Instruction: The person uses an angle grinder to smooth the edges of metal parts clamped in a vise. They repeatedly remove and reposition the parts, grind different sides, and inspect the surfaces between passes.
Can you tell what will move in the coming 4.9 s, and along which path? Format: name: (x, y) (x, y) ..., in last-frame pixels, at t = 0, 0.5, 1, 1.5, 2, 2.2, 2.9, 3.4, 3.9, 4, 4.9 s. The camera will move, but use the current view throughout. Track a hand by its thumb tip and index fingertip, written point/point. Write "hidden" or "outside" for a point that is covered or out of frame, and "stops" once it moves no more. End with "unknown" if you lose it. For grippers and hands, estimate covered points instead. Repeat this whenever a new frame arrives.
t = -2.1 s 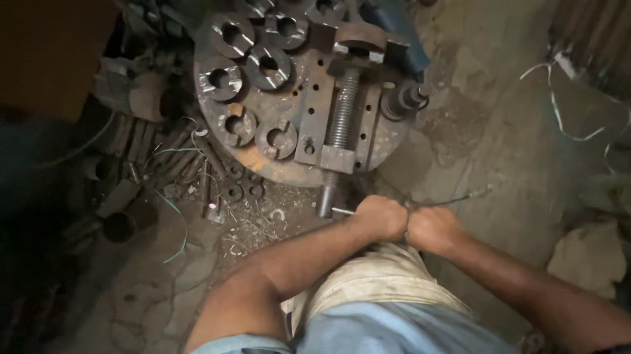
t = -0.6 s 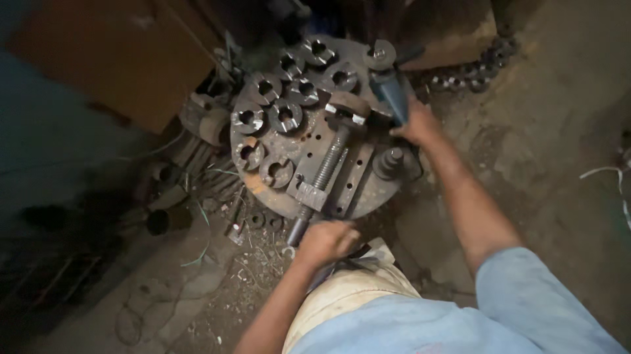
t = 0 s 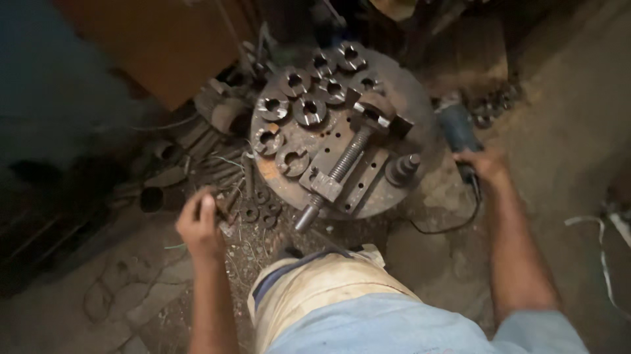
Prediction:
blue angle grinder: (457, 133) (452, 301) (403, 244) (406, 204) (397, 186) (394, 183) (393, 180) (390, 172) (394, 179) stops
left hand: (209, 197)/(213, 188) (350, 206)/(376, 166) (353, 204)/(354, 196) (363, 171)/(366, 170) (367, 159)/(372, 145) (366, 158)/(366, 150) (367, 161)/(367, 154) (363, 151)/(362, 145) (366, 160)/(369, 152) stops
right hand: (451, 155)/(462, 155) outside/(436, 331) (419, 321)/(421, 316) (394, 264)/(443, 267) (379, 240)/(425, 240) (376, 238)/(421, 234) (373, 233)/(409, 225) (374, 228)/(411, 218) (375, 231)/(411, 226) (377, 226)/(413, 220) (383, 231)/(421, 226)

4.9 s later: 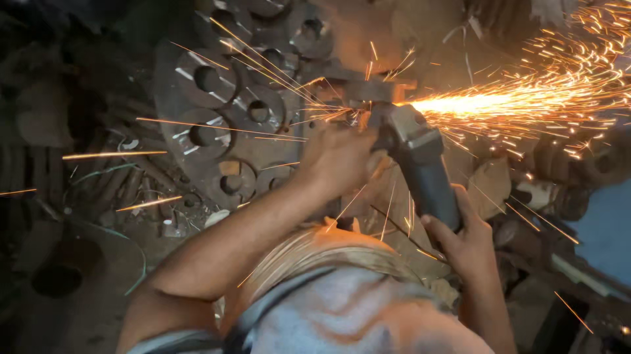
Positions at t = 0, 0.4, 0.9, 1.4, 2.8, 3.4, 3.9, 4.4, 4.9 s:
left hand: (383, 157)/(368, 145) (381, 152)/(371, 138) (386, 152)/(369, 139) (375, 148)/(368, 130) (373, 156)/(359, 141) (370, 167)/(365, 141) (368, 153)/(365, 137) (392, 149)/(380, 132) (372, 155)/(355, 142)
right hand: (429, 220)/(450, 190) (429, 217)/(446, 188) (426, 206)/(448, 174) (418, 205)/(432, 178) (429, 207)/(448, 173) (431, 203)/(443, 175) (429, 204)/(446, 175) (430, 207)/(455, 181) (412, 214)/(435, 185)

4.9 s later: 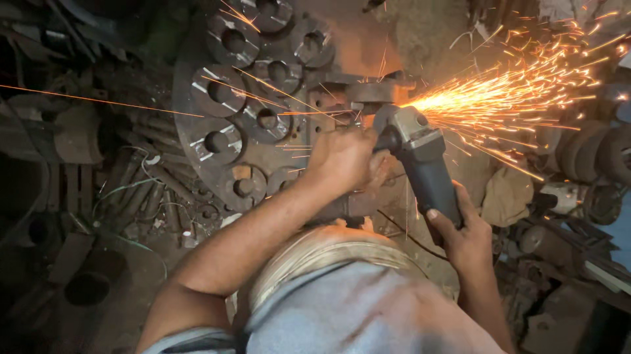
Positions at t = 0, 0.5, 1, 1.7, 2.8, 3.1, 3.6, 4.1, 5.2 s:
blue angle grinder: (424, 165) (427, 167) (424, 163) (436, 163) (425, 160) (443, 165) (420, 164) stops
left hand: (385, 158)/(367, 147) (387, 157)/(372, 145) (385, 155)/(369, 146) (396, 157)/(376, 142) (386, 150)/(372, 138) (403, 149)/(384, 138) (381, 150)/(362, 141) (385, 149)/(367, 138) (381, 154)/(366, 145)
right hand: (432, 215)/(453, 184) (430, 214)/(443, 186) (427, 214)/(439, 187) (438, 214)/(453, 186) (430, 208)/(445, 183) (445, 206)/(477, 177) (427, 209)/(445, 180) (432, 210)/(447, 182) (430, 212)/(441, 185)

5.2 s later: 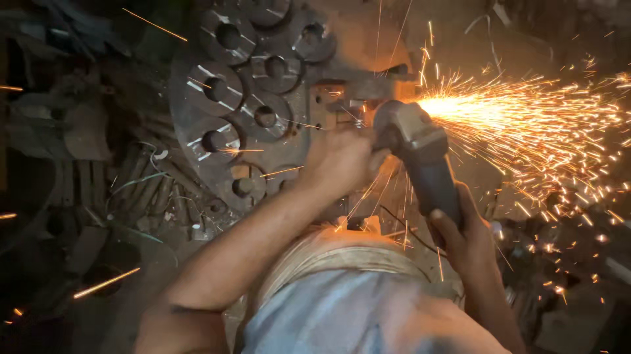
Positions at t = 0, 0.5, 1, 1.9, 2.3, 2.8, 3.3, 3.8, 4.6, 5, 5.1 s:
blue angle grinder: (426, 166) (451, 176) (438, 169) (427, 164) (441, 165) (427, 171) (429, 168) (443, 172) (417, 174) (434, 177) (431, 188)
left hand: (383, 155)/(368, 145) (407, 159)/(387, 148) (399, 152)/(376, 143) (391, 155)/(372, 144) (406, 145)/(388, 129) (384, 154)/(370, 126) (387, 154)/(369, 140) (400, 156)/(382, 144) (366, 157)/(342, 146) (376, 149)/(354, 139) (367, 168)/(343, 164)
right hand: (434, 213)/(446, 185) (457, 214)/(486, 186) (446, 210)/(467, 180) (443, 210)/(464, 181) (452, 208)/(473, 180) (436, 214)/(463, 184) (442, 217)/(462, 188) (450, 220)/(468, 192) (427, 210)/(447, 174) (444, 213)/(469, 173) (452, 245)/(469, 191)

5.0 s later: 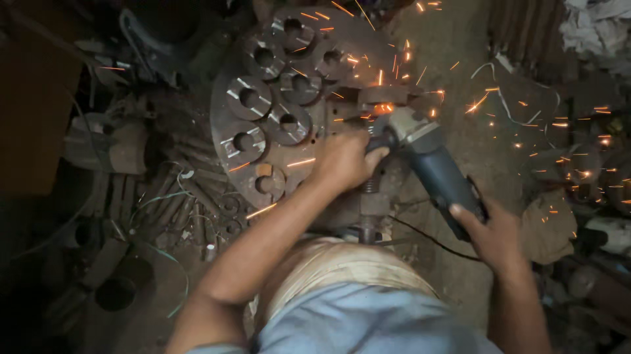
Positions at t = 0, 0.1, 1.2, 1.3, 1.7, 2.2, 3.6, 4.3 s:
blue angle grinder: (434, 167) (435, 178) (603, 269) outside (462, 88) (377, 58) (403, 93) (403, 93)
vise screw handle rod: (392, 242) (392, 242) (392, 242) (392, 242) (392, 242) (392, 242) (383, 236) (423, 219)
left hand: (384, 150)/(364, 144) (376, 167)/(355, 165) (401, 247)/(383, 229) (352, 262)/(329, 249) (312, 316)/(297, 318) (374, 335)/(360, 344) (362, 212)/(337, 210) (390, 191)/(372, 182)
right hand: (450, 212)/(471, 176) (460, 243)/(472, 194) (538, 257)/(474, 212) (549, 240)/(501, 201) (440, 107)/(446, 65) (369, 93)/(356, 44) (394, 233)/(389, 228) (459, 221)/(472, 217)

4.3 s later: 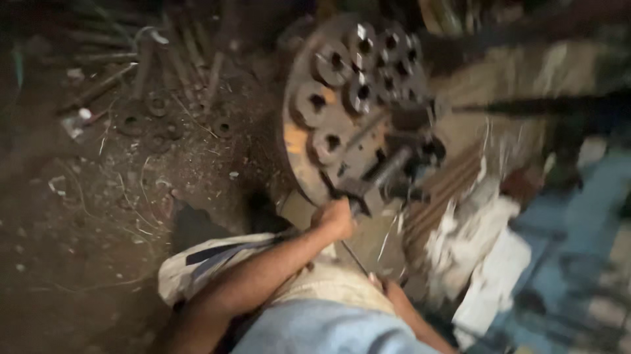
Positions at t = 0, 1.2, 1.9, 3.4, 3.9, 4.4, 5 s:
slotted steel ring: (409, 116) (446, 138) (341, 176) (333, 169) (338, 174) stops
stepped steel shaft: (430, 152) (430, 152) (430, 152) (377, 173) stops
left hand: (354, 219)/(343, 203) (159, 256)/(161, 249) (343, 214)/(332, 167) (342, 198)/(328, 158) (354, 205)/(335, 158) (351, 203)/(333, 160) (351, 203)/(329, 165)
right hand: (365, 284)/(370, 291) (436, 148)/(447, 140) (367, 176)/(362, 167) (377, 196)/(393, 166) (379, 202)/(387, 171) (374, 200)/(392, 169) (373, 203)/(382, 172)

